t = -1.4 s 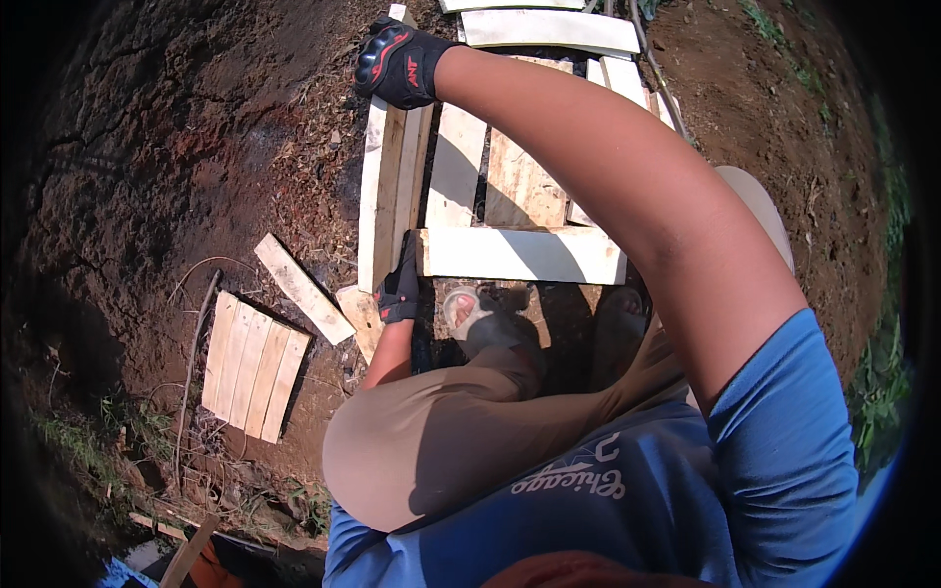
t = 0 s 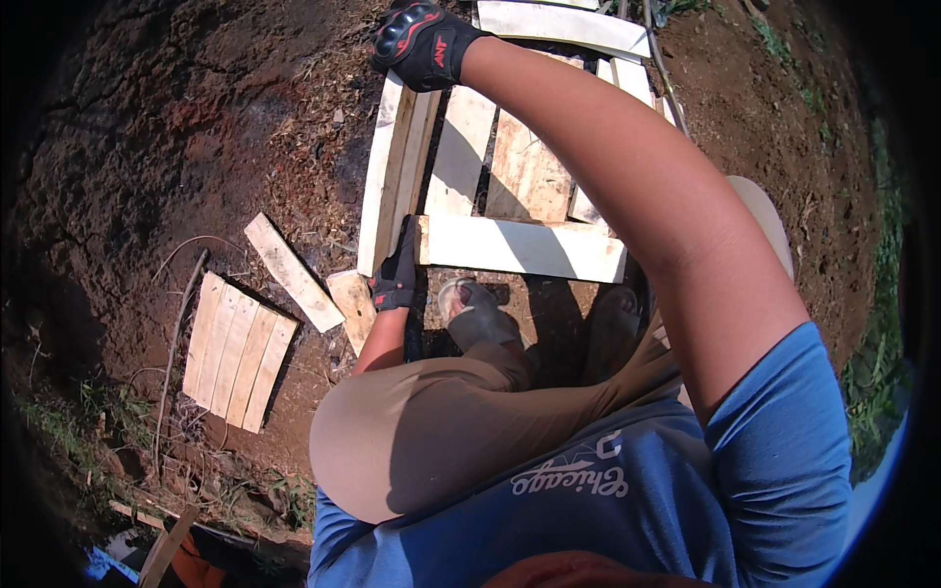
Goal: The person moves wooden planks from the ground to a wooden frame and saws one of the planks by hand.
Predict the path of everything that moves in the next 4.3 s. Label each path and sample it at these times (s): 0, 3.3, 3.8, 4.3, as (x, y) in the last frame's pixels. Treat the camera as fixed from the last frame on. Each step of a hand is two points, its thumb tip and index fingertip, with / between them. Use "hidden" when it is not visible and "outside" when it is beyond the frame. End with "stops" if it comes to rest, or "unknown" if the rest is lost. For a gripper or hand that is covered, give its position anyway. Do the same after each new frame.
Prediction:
left hand: (407, 242)/(397, 210) (412, 221)/(405, 216) stops

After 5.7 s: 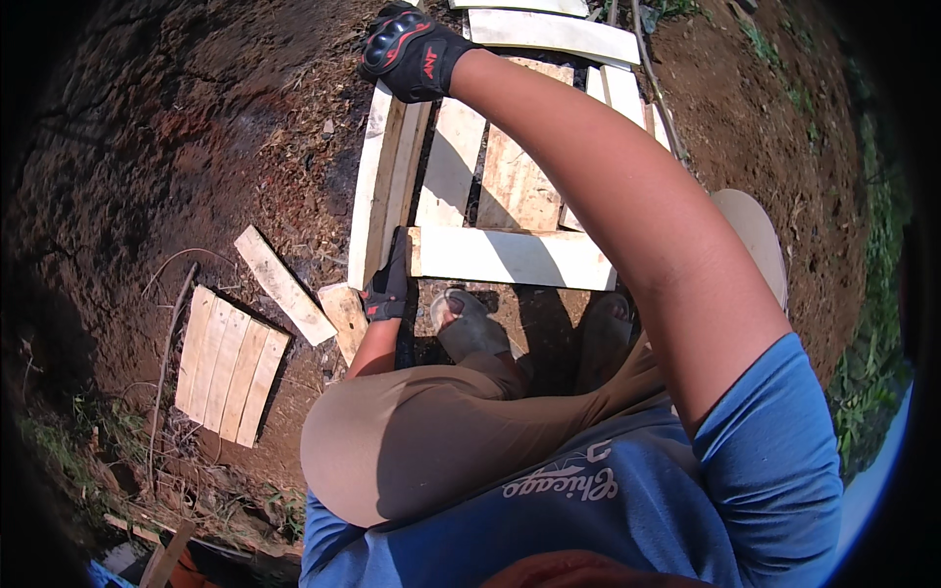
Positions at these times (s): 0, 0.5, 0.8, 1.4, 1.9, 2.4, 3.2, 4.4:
pair of short pale wooden boards: (385, 173) (375, 173) (370, 171) (376, 145) stops
left hand: (406, 232)/(397, 228) (397, 235)/(387, 238) (374, 235)/(395, 230) (382, 266)/(380, 273) (310, 360)/(295, 357) (232, 328)/(243, 298) (774, 358)/(763, 326) (728, 528)/(737, 515)
right hand: (395, 72)/(386, 69) (378, 75)/(363, 69) (370, 78)/(345, 71) (450, 85)/(436, 78) (753, 389)/(758, 376) outside outside/(290, 583) outside

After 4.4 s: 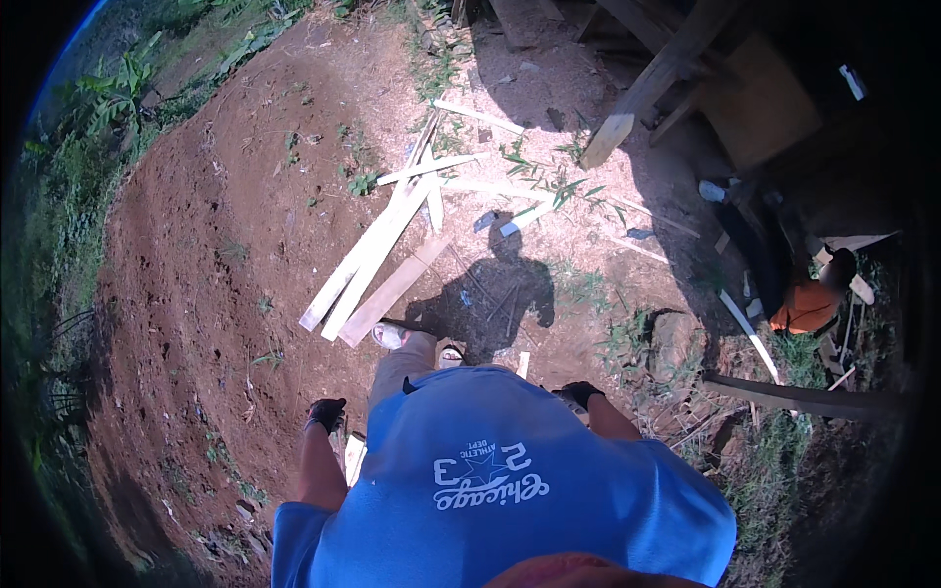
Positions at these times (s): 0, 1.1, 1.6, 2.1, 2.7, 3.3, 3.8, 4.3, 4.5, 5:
long pale wooden plank: (378, 257) (378, 257) (378, 257) (378, 257) (377, 279) (378, 281) (364, 282) stops
long greyish-white wooden plank: (357, 259) (357, 259) (357, 259) (353, 267) (352, 266) (352, 266) (347, 273) (354, 282) stops
left hand: (338, 404)/(337, 412) (352, 361)/(342, 376) (372, 356)/(364, 365) (375, 353)/(370, 362) (379, 346)/(375, 354) (375, 350)/(370, 357) (375, 351)/(369, 358) (372, 351)/(366, 358) stops
right hand: (546, 388)/(558, 396) (421, 206)/(422, 197) (370, 261)/(359, 256) (375, 266)/(367, 265) (380, 271)/(376, 266) (394, 276)/(382, 268) (359, 264)/(352, 259) (363, 271)/(360, 271) (370, 274)/(368, 272) (364, 273)/(352, 271)

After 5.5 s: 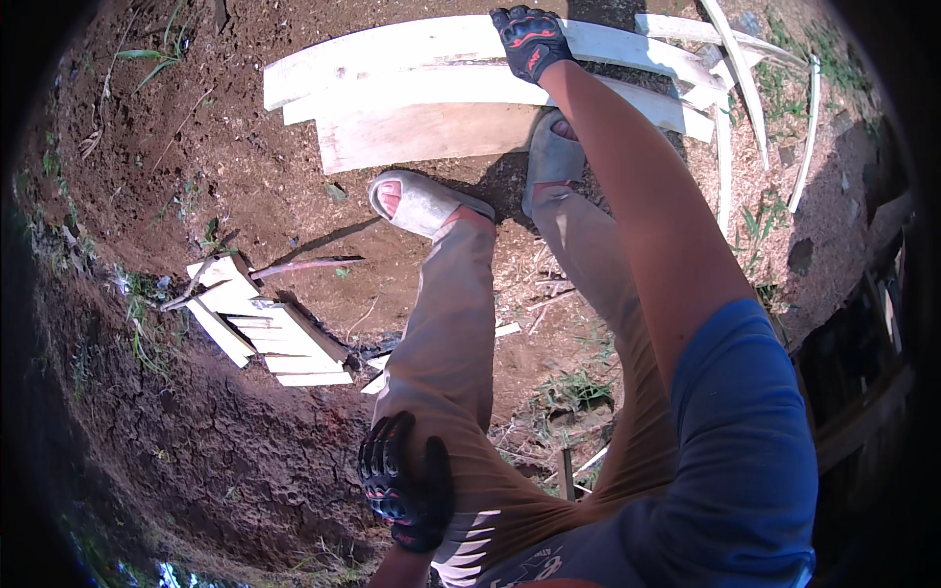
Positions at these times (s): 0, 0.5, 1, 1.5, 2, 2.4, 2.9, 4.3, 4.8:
long pale wooden plank: (493, 85) (493, 85) (493, 85) (509, 85) (517, 68) (516, 109) (494, 497) outside hidden
long greyish-white wooden plank: (485, 38) outside stops
left hand: (435, 442)/(408, 421) (438, 442)/(410, 419) (436, 441)/(407, 418) (433, 442)/(407, 419) (442, 441)/(415, 419) (453, 434)/(420, 408) (438, 448)/(362, 415) unknown
right hand: (505, 40)/(492, 14) (552, 45)/(563, 12) (539, 99)/(545, 65) (533, 80)/(535, 71) (538, 68)/(540, 64) (547, 106)/(549, 100) (543, 392)/(545, 371) (688, 352)/(680, 348) (758, 310)/(753, 300)

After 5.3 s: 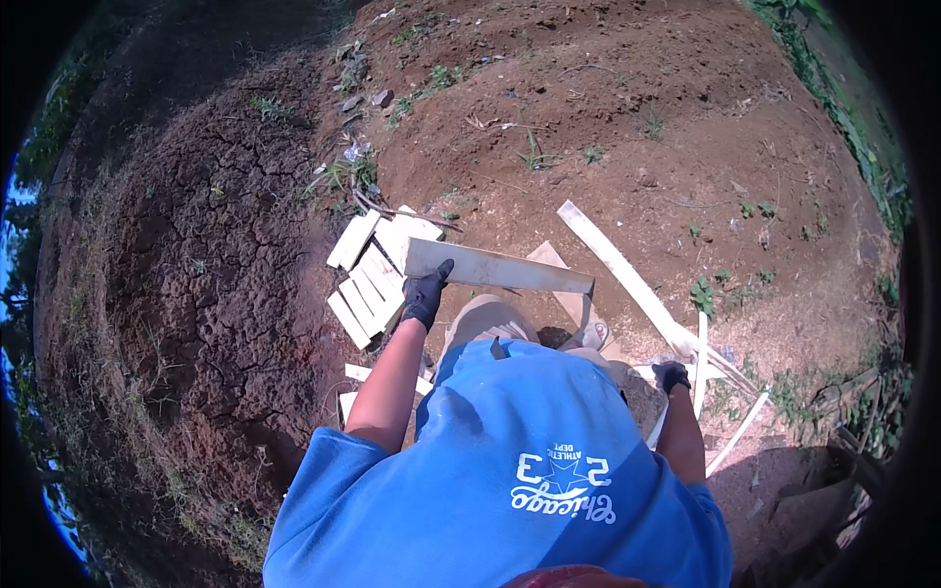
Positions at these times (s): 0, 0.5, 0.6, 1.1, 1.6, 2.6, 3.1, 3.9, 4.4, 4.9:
short white wooden plank: (400, 304) (400, 304) (400, 304) (400, 304) (400, 304) (396, 308) (393, 288) (418, 322) (389, 315) (363, 329)
long pale wooden plank: (493, 268) (449, 279) (416, 278) (304, 293) (304, 350) (441, 400) (370, 373) (419, 396) (380, 373) (354, 366)
left hand: (447, 262)/(440, 265) (436, 266)/(439, 260) (414, 257)/(415, 245) (313, 291)/(298, 279) (303, 359)/(309, 363) (299, 463)/(310, 495) (296, 410)/(311, 443) (339, 461)/(349, 479) (325, 420)/(334, 433) (323, 399)/(341, 412)
right hand: (649, 368)/(655, 371) (627, 297)/(631, 307) (621, 281)/(627, 284) (591, 258)/(598, 255) (489, 162)/(496, 156) (430, 280)/(418, 273) (427, 291)/(436, 291) (415, 324)/(430, 328) (389, 328)/(411, 334) (346, 345)/(368, 358)

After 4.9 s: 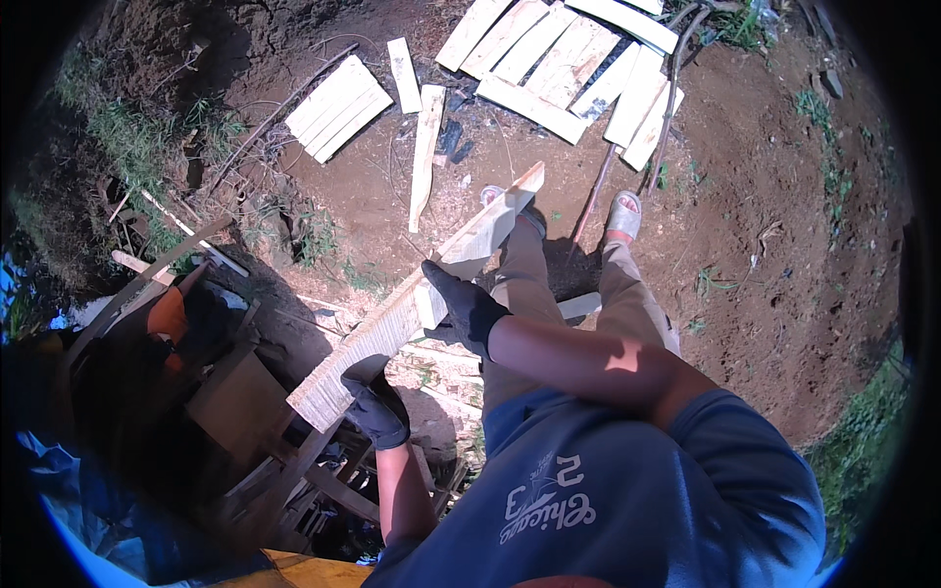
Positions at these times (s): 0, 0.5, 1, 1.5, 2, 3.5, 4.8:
short white wooden plank: (468, 260) (463, 260) (416, 546) (559, 209) hidden (254, 288) (223, 388)
long pale wooden plank: (404, 309) (395, 317) (400, 295) (398, 289) (374, 353) (370, 411) (309, 487)
left hand: (341, 377)/(341, 355) (360, 351)/(357, 337) (362, 310)/(358, 295) (373, 294)/(376, 269) (351, 359)/(361, 347) (375, 439)/(387, 433) (301, 518)/(307, 521)
right hand: (430, 263)/(427, 279) (410, 278)/(411, 288) (614, 407)/(591, 318) (609, 78)/(597, 51) (610, 141)/(569, 97) (268, 250)/(268, 235) (227, 393)/(225, 390)

